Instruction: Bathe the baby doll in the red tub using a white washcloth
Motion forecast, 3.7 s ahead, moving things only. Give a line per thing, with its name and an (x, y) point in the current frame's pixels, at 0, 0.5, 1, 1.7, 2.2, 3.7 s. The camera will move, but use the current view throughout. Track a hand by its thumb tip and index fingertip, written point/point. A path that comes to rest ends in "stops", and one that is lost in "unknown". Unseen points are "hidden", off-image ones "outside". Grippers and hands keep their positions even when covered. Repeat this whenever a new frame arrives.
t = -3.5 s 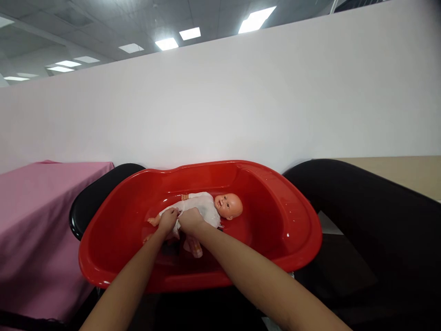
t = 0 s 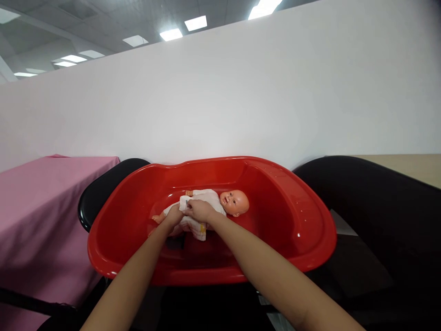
right hand: (184, 210)/(188, 208) (189, 222)/(189, 213) (191, 219)/(190, 213) (193, 217)/(193, 213) (194, 219)/(194, 214) (194, 221)/(193, 212)

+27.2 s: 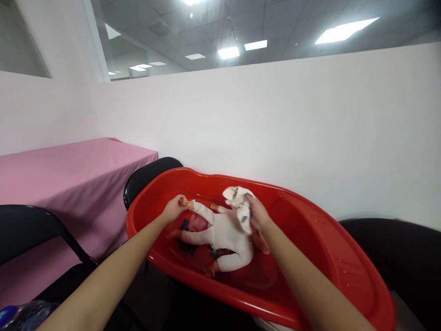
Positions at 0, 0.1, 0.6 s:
white washcloth: (239, 204) (222, 195) (191, 210)
right hand: (239, 189)/(230, 190) (229, 185)/(222, 186) (190, 214)/(195, 200)

